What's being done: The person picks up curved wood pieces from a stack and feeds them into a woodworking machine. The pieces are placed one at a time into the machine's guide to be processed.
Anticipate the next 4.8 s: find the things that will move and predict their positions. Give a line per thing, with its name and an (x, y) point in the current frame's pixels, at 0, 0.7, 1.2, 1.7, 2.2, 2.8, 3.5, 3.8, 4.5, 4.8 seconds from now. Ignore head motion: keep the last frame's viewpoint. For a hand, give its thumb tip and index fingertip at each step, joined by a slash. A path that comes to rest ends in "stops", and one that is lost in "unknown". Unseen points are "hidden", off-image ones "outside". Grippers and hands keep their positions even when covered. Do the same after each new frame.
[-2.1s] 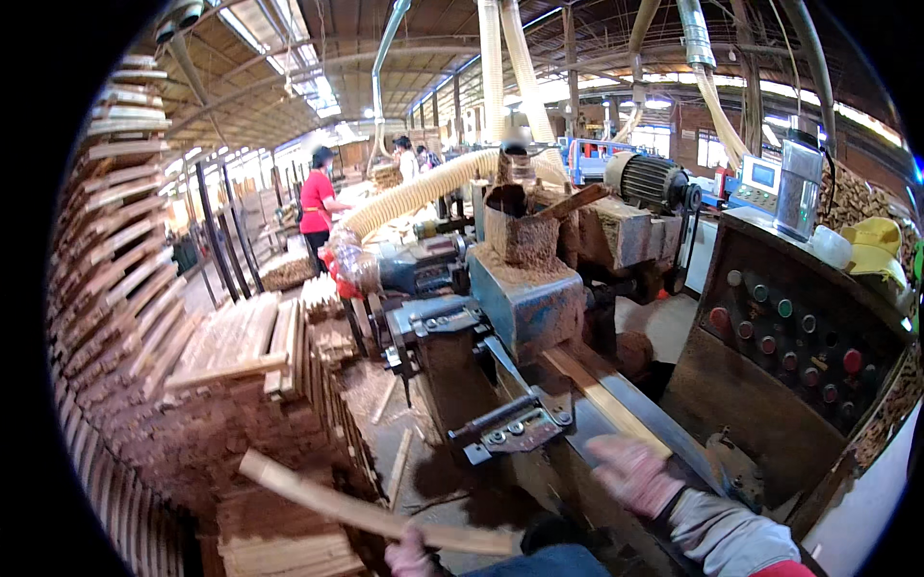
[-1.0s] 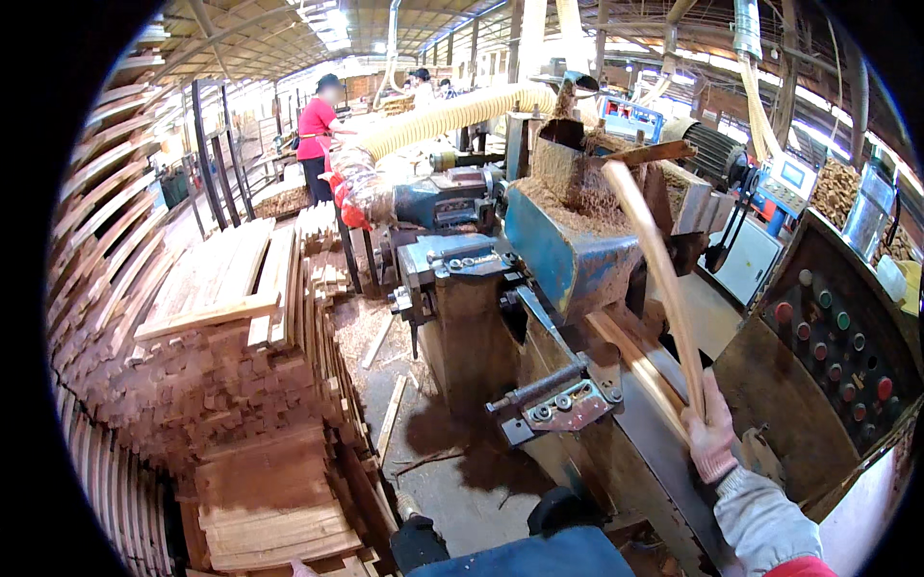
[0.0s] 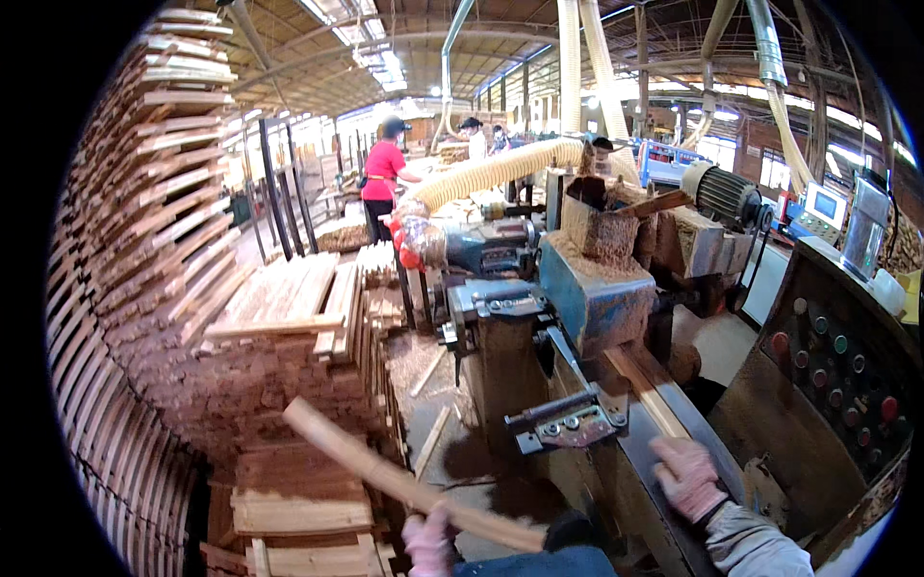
curved wood slat: (397, 490) (680, 464) (641, 392) (613, 361) hidden hidden hidden hidden hidden hidden
curved wood slat: (400, 480) (719, 430) (669, 335) (677, 456) (628, 431) (628, 431) hidden hidden hidden hidden
curved wood slat: hidden hidden (303, 536) (309, 541) (452, 480) (680, 453) (616, 357) (616, 357) hidden hidden
curved wood slat: hidden hidden (299, 526) (307, 533) (468, 466) (739, 444) (690, 435) (687, 475) (641, 393) (641, 393)
curved wood slat: hidden hidden (296, 517) (296, 517) hidden hidden hidden (305, 520) (538, 434) (700, 509)
curved wood slat: hidden hidden (294, 509) (294, 509) hidden hidden hidden (311, 509) (553, 426) (719, 502)
left hand: (438, 509)/(436, 509) (431, 524)/(434, 527) (321, 535)/(325, 545) (315, 524)/(319, 534) (543, 512)/(539, 498) (360, 505)/(362, 508) (299, 520)/(307, 533) (341, 529)/(336, 523) (621, 497)/(613, 487) (571, 511)/(567, 504)
right hand: (655, 478)/(656, 454) (740, 551)/(761, 517) (701, 437)/(707, 408) (731, 547)/(734, 520) (620, 525)/(613, 482) (739, 556)/(764, 515) (716, 545)/(732, 511) (727, 564)/(729, 537) (632, 548)/(640, 497) outside/(758, 564)

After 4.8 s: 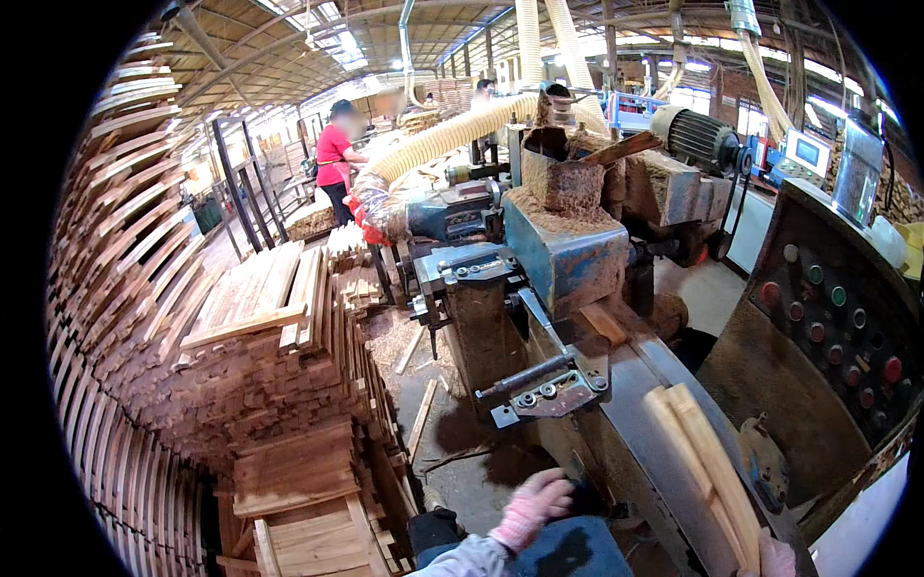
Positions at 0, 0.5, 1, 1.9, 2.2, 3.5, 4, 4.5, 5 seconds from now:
curved wood slat: (700, 476) (655, 365) (621, 332) hidden hidden hidden hidden hidden hidden
curved wood slat: (720, 469) (688, 277) (699, 460) (618, 336) (618, 336) hidden hidden hidden hidden
curved wood slat: hidden (302, 495) (306, 507) (644, 451) (681, 438) hidden hidden hidden hidden
curved wood slat: hidden (301, 484) (306, 499) (653, 442) (711, 404) (615, 351) (612, 334) hidden hidden
curved wood slat: hidden hidden hidden hidden hidden (311, 513) (622, 423) (640, 382) (622, 332)
curved wood slat: hidden hidden hidden hidden hidden (306, 500) (632, 415) (695, 305) (726, 430)
left hand: (565, 483)/(561, 474) (327, 507)/(338, 513) (312, 493)/(320, 504) (635, 514)/(635, 498) (471, 537)/(470, 532) (340, 511)/(338, 513) (632, 535)/(631, 495) (403, 525)/(414, 526) (348, 492)/(351, 499)
right hand: (747, 570)/(763, 535) (701, 404)/(725, 368) (747, 560)/(752, 532) (717, 543)/(719, 508) (743, 534)/(760, 497) (671, 414)/(670, 382) (674, 551)/(701, 494) (701, 449)/(731, 406) (747, 541)/(761, 508)

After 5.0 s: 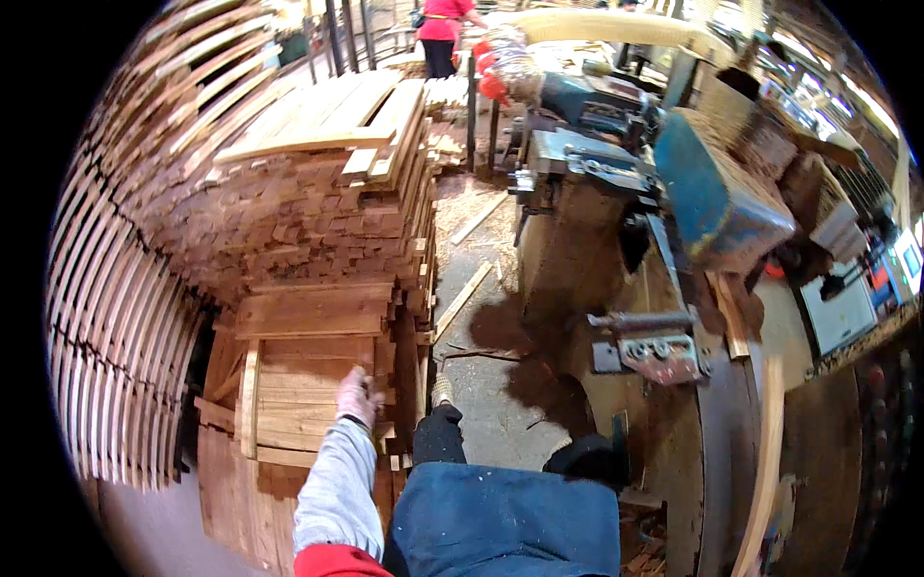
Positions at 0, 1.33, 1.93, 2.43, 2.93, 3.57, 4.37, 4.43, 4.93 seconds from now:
curved wood slat: (310, 327) (740, 484) (749, 370) (711, 288) hidden hidden hidden hidden hidden
curved wood slat: (310, 317) (753, 485) (850, 310) (738, 497) (771, 390) (771, 390) hidden hidden hidden
curved wood slat: hidden hidden hidden hidden hidden (723, 459) (732, 315) (732, 315) hidden
curved wood slat: hidden hidden hidden hidden hidden (814, 438) (737, 488) (746, 456) (742, 343)
left hand: (358, 366)/(360, 374) (536, 384)/(538, 376) (425, 307)/(423, 307) (619, 346)/(610, 334) (675, 445)/(662, 422) (457, 452)/(456, 432) (343, 345)/(346, 354) (338, 337)/(340, 346) (339, 316)/(345, 318)
right hand: outside/(754, 561) outside/(750, 571) (758, 449)/(793, 440) outside (696, 461)/(717, 433) (724, 567)/(768, 542) outside outside (765, 417)/(777, 396)

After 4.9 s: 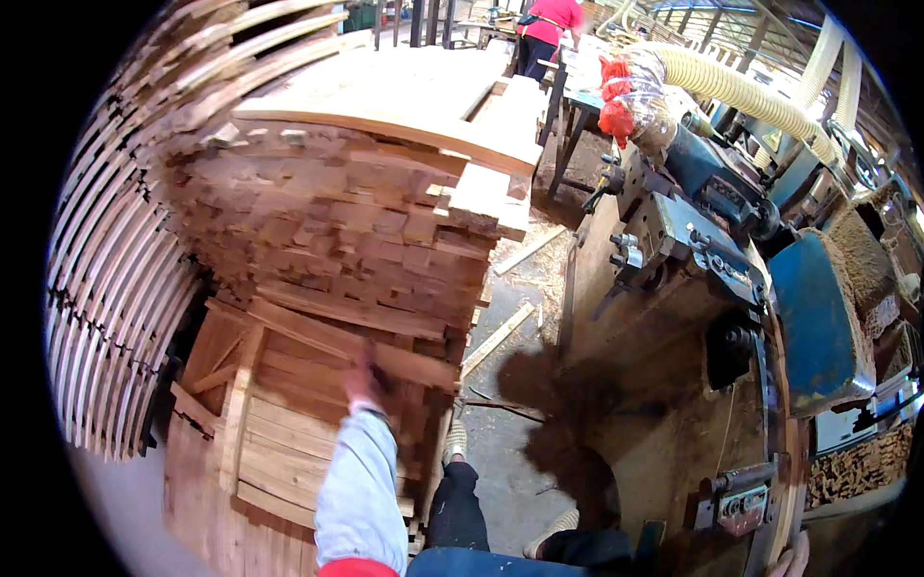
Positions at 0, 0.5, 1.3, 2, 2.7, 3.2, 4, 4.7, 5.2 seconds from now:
curved wood slat: (793, 483) (821, 472) hidden hidden hidden hidden hidden hidden hidden
curved wood slat: (346, 348) (661, 538) (785, 499) hidden hidden hidden hidden hidden hidden
curved wood slat: (349, 339) (674, 525) (879, 461) outside (803, 534) (803, 534) hidden hidden hidden
curved wood slat: (351, 314) hidden hidden (353, 351) (728, 477) outside (791, 447) hidden hidden
curved wood slat: (351, 306) hidden hidden (371, 349) (765, 527) outside outside (822, 539) (822, 539)
curved wood slat: (240, 411) (240, 411) (240, 411) (240, 411) (240, 411) (240, 411) (255, 401) (804, 515) outside
curved wood slat: (241, 407) (241, 407) (241, 407) (241, 407) (241, 407) (241, 407) (261, 396) (831, 535) outside
left hand: (366, 348)/(371, 348) outside (384, 307)/(371, 314) (367, 365)/(372, 362) outside (352, 437)/(311, 409) (284, 481)/(262, 466) outside (423, 194)/(426, 221)
right hand: (788, 552)/(803, 534) outside (791, 566)/(814, 557) outside outside outside outside outside/(760, 569) outside

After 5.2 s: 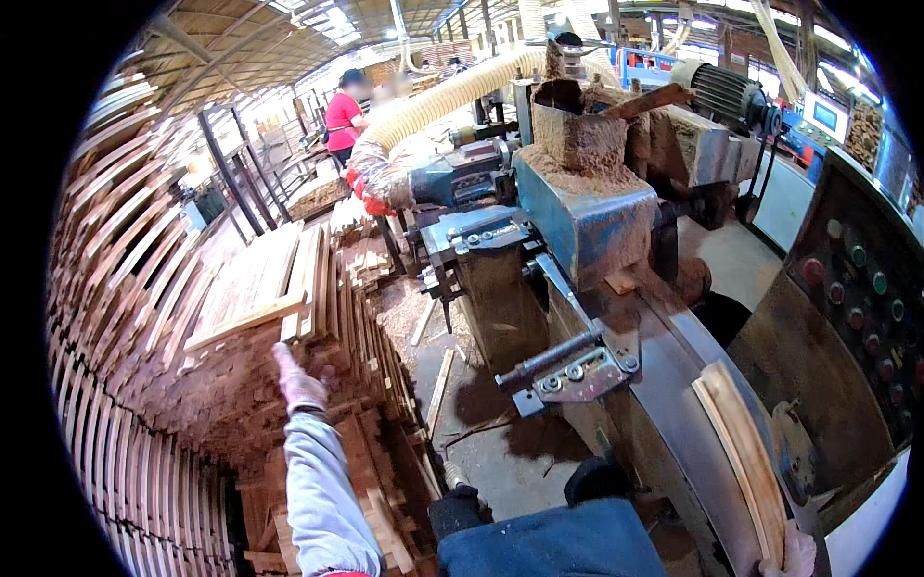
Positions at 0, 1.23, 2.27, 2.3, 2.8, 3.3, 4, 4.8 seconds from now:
curved wood slat: (754, 459) (702, 377) hidden hidden hidden hidden hidden hidden
curved wood slat: hidden (351, 342) (702, 432) (700, 432) (669, 336) (630, 291) hidden hidden
curved wood slat: hidden (371, 338) (695, 461) (690, 463) (724, 230) (722, 436) (631, 366) hidden
curved wood slat: (245, 322) (287, 423) (343, 451) (348, 461) (363, 491) (364, 475) (523, 414) (704, 250)
curved wood slat: (378, 492) (378, 492) (378, 492) (378, 492) (378, 492) (376, 475) (534, 401) (673, 339)
left hand: (274, 346)/(296, 353) (352, 454)/(365, 467) (384, 553)/(376, 554) (386, 556)/(372, 553) (400, 554)/(371, 551) (405, 539)/(368, 527) (612, 518)/(565, 472) (486, 553)/(480, 537)
right hand: (773, 554)/(793, 516) (746, 483)/(752, 450) (746, 545)/(765, 499) (750, 546)/(769, 502) (735, 365)/(757, 330) (763, 536)/(769, 502) (634, 477)/(632, 410) (715, 371)/(743, 322)

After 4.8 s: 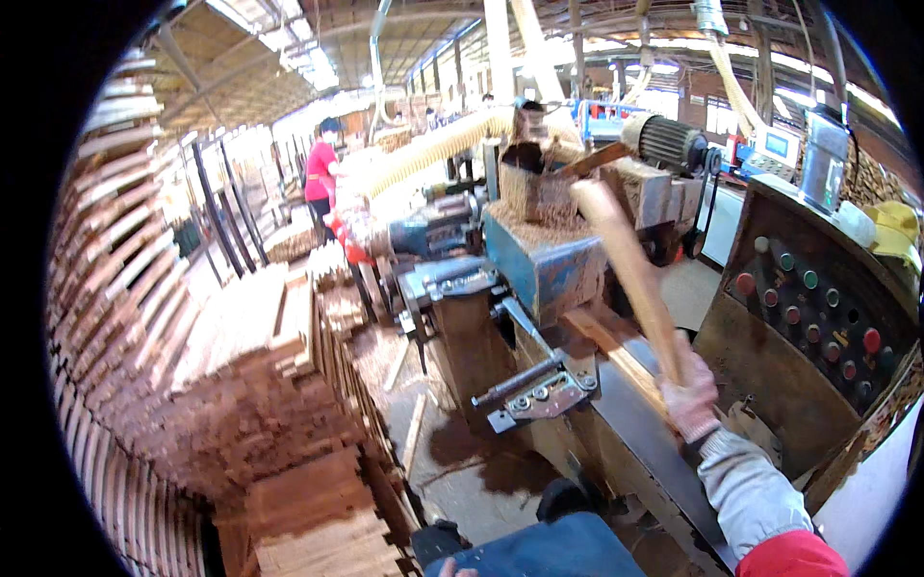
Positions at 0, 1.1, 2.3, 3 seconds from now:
curved wood slat: (638, 281) (616, 258) (567, 313) hidden
left hand: (470, 574)/(463, 558) (517, 564)/(504, 555) (499, 544)/(498, 555) outside
right hand: (662, 383)/(682, 338) (646, 353)/(659, 310) (569, 344)/(565, 330) (493, 468)/(482, 460)

